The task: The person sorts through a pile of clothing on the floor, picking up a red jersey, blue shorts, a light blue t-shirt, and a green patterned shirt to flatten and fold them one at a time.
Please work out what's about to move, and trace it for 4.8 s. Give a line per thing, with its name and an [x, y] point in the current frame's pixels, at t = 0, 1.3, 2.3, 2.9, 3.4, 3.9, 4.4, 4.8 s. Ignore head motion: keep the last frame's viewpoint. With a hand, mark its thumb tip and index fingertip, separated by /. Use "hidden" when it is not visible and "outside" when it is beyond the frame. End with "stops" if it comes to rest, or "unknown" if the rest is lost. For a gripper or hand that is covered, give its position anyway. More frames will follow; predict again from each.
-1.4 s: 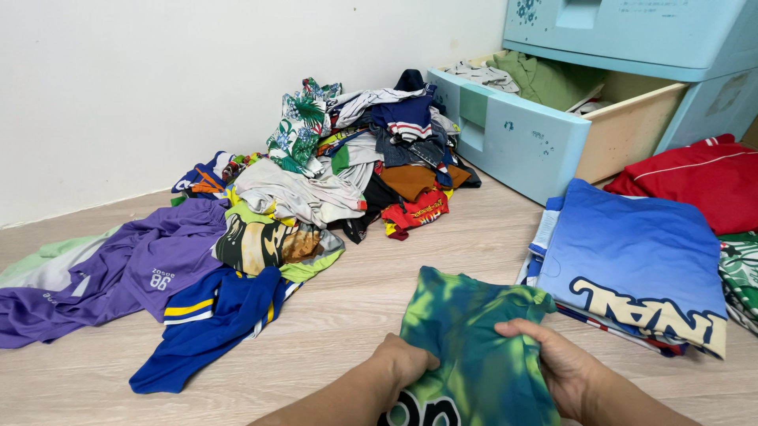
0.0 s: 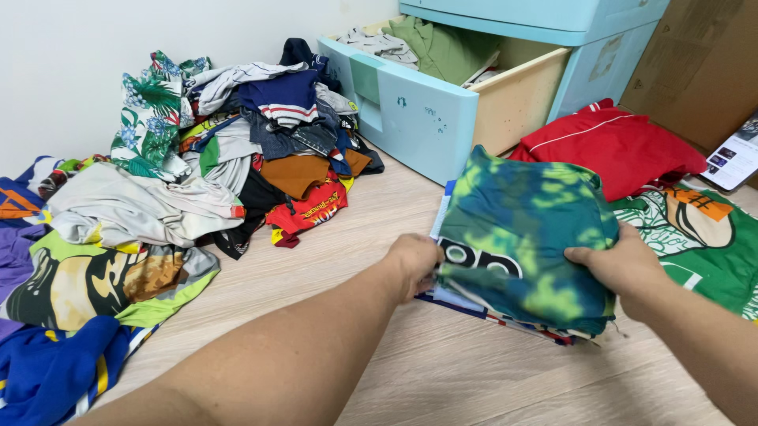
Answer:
white garment with printed panel: [142, 207] [142, 207] [189, 273] [366, 274] [336, 304] [275, 283] [278, 289] [294, 325]
lime green cartoon shirt: [107, 282] [107, 282] [181, 344] [139, 333] [202, 347] [197, 306] stops
yellow and red Cars-print garment: [71, 175] [71, 175] [71, 175] [71, 175] [71, 175] [71, 175] [102, 175] [112, 264]
left hand: [445, 254]/[447, 248] [207, 268]/[200, 254] [256, 272]/[256, 268] [229, 287]/[218, 284] [231, 343]/[222, 284] [187, 191]/[172, 191] [218, 154]/[219, 151] [422, 308]/[428, 305]
right hand: [567, 249]/[591, 224] [331, 299]/[315, 255] [313, 306]/[313, 278] [398, 210]/[382, 206] [343, 256]/[335, 256] [252, 268]/[250, 257] [255, 263]/[252, 263] [373, 239]/[364, 243]

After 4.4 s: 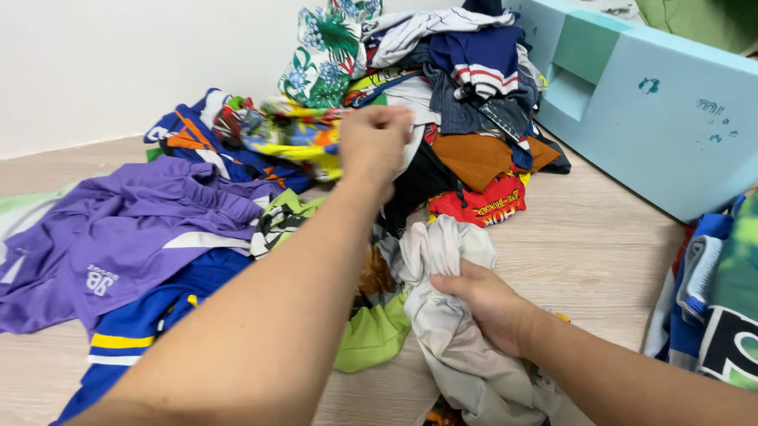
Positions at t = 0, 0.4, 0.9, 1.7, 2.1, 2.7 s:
white garment with printed panel: [456, 325] [488, 407] outside outside outside outside
lime green cartoon shirt: [361, 302] [361, 302] [361, 302] [338, 292] [360, 302] [209, 182]
yellow and red Cars-print garment: [296, 134] [457, 396] hidden hidden outside hidden
left hand: [407, 122]/[408, 118] outside unknown
right hand: [433, 282]/[420, 276] [649, 313]/[610, 304] outside outside outside outside/[687, 423]

